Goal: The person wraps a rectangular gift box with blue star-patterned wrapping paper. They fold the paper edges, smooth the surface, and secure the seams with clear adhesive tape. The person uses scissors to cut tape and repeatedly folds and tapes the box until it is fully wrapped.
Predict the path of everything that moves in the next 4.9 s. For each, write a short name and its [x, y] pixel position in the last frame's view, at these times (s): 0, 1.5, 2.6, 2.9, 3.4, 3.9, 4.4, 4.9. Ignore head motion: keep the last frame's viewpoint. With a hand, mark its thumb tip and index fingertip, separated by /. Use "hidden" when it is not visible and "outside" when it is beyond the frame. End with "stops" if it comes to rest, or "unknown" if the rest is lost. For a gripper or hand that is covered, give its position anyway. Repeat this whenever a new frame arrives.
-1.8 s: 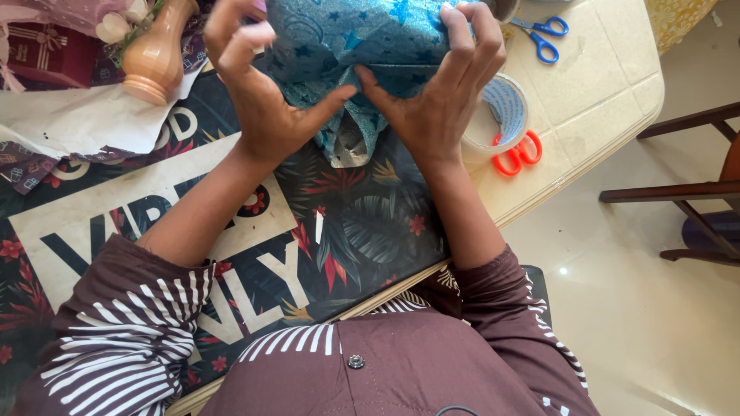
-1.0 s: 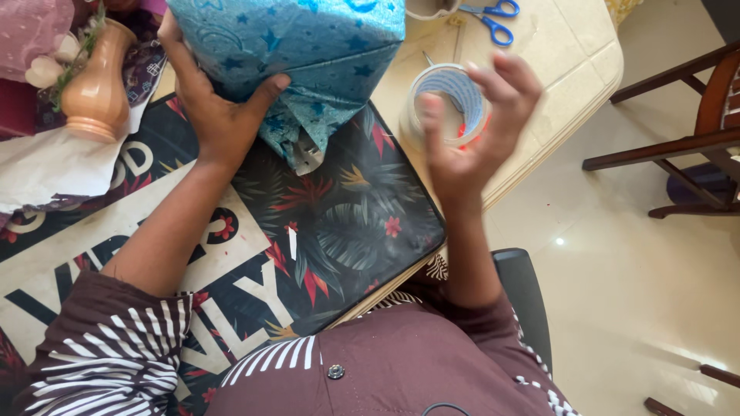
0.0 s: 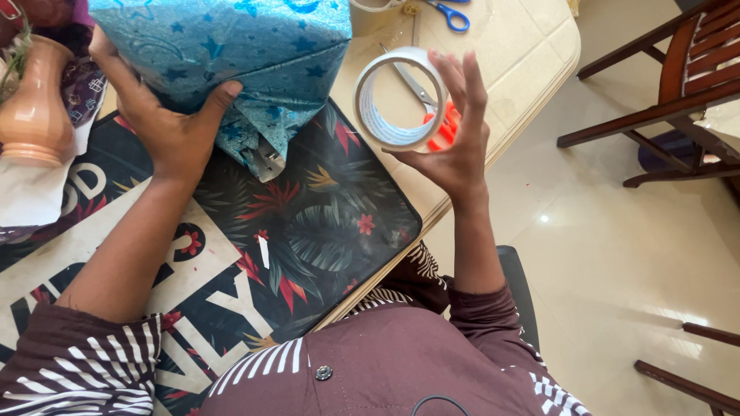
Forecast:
roll of clear tape: [400, 99] outside outside outside outside outside outside outside
box in blue star wrapping paper: [237, 60] [72, 136] stops
left hand: [240, 95]/[119, 33] outside unknown
right hand: [378, 144]/[473, 59] [18, 84]/[6, 2] outside outside outside outside/[10, 50] [84, 27]/[20, 61] outside

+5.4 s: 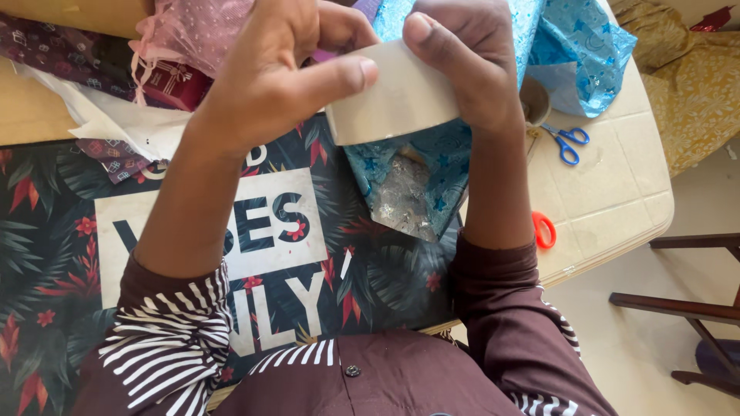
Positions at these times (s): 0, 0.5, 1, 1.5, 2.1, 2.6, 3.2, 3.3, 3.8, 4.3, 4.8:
roll of clear tape: [391, 92] [390, 104] [399, 100] [407, 91] [400, 95] [399, 98] [426, 82] [439, 80] [434, 85] [437, 80] [441, 82]
left hand: [359, 68]/[359, 66] [348, 76]/[350, 89] [335, 88]/[346, 73] [357, 78]/[362, 69] [354, 74]/[362, 88] [357, 75]/[366, 76] [370, 89]/[399, 49] [395, 116]/[413, 48] [413, 168]/[410, 81] [415, 144]/[394, 76] [424, 145]/[403, 79]
right hand: [417, 29]/[433, 78] [405, 38]/[438, 83] [420, 32]/[441, 80] [430, 22]/[422, 57] [419, 24]/[426, 75] [424, 30]/[447, 80] [475, 13]/[461, 36] [503, 11]/[482, 21] [473, 27]/[464, 27] [481, 20]/[479, 12] [487, 24]/[486, 16]

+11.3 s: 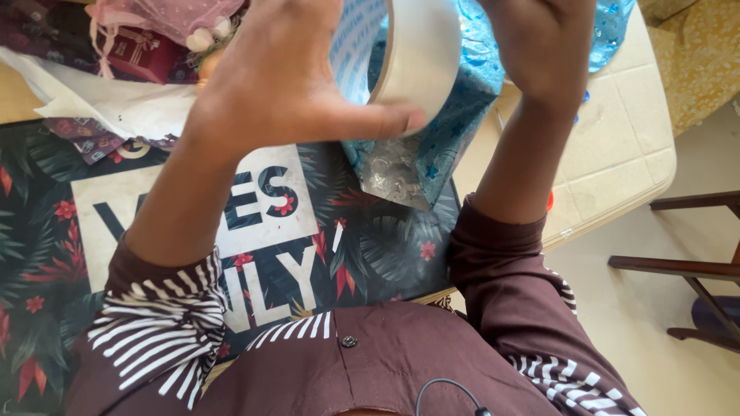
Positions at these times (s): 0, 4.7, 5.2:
roll of clear tape: hidden [407, 88] [409, 106]

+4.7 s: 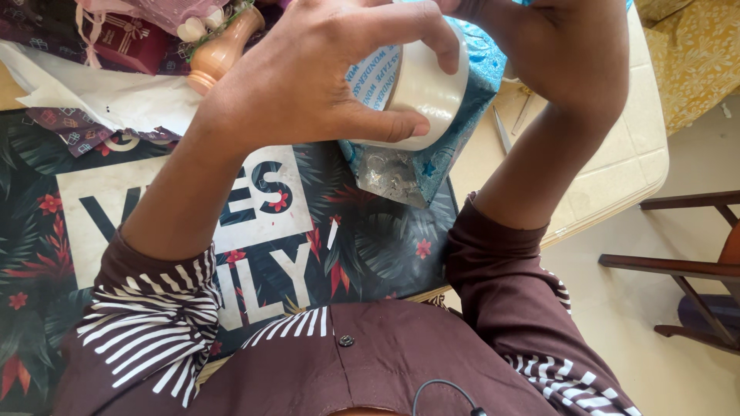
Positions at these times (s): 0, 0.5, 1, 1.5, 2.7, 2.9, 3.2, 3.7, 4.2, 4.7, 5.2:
roll of clear tape: [410, 83] [412, 102] [406, 134] [396, 117] [447, 213] [435, 209] [433, 219] [436, 226] [431, 227] [426, 229] [424, 229]
orange-handled scissors: [504, 134] [504, 134] [504, 134] [504, 134] [539, 171] [547, 184] [546, 251] [534, 221] [515, 215] [491, 207] [493, 205]
left hand: [418, 127]/[432, 59] [419, 133]/[457, 60] [409, 162]/[457, 86] [403, 152]/[442, 56] [434, 247]/[471, 176] [430, 234]/[456, 175] [417, 246]/[451, 188] [419, 251]/[453, 190] [420, 254]/[454, 194] [412, 253]/[449, 196] [410, 245]/[451, 190]

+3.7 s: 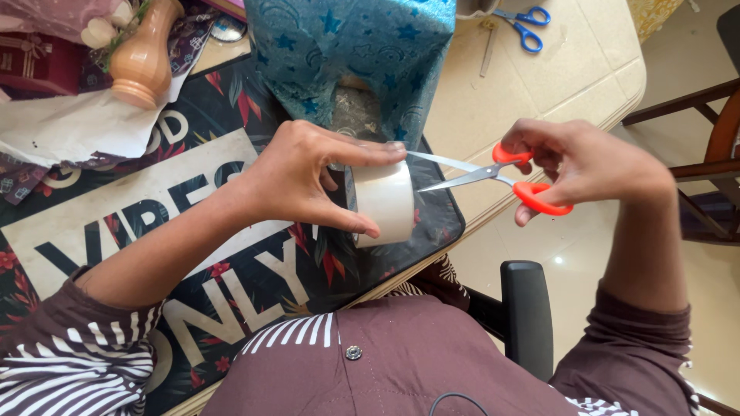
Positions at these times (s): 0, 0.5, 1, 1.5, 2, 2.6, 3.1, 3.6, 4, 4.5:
roll of clear tape: [380, 201] [376, 204] [372, 207] [369, 207] [367, 209] [364, 204] [383, 214] [469, 104] [496, 89] [496, 89]
orange-handled scissors: [495, 172] [471, 171] [442, 167] [442, 166] [441, 173] [439, 161] [525, 158] [567, 130] [561, 110] [561, 110]
piece of clear tape: hidden hidden hidden hidden hidden [370, 104] [400, 124] [580, 90] [579, 61] [576, 63]
left hand: [371, 231]/[397, 156] [373, 233]/[399, 160] [365, 234]/[395, 164] [361, 226]/[395, 157] [359, 231]/[393, 160] [355, 229]/[392, 104] [383, 241]/[426, 119] [513, 127]/[623, 80] [520, 156]/[615, 35] [519, 174]/[590, 39]
right hand: [514, 222]/[504, 158] [491, 219]/[480, 153] [465, 209]/[463, 152] [460, 198]/[493, 154] [454, 201]/[474, 161] [456, 170]/[471, 150] [534, 168]/[547, 155] [568, 109]/[579, 99] [610, 98]/[583, 85] [597, 119]/[599, 119]

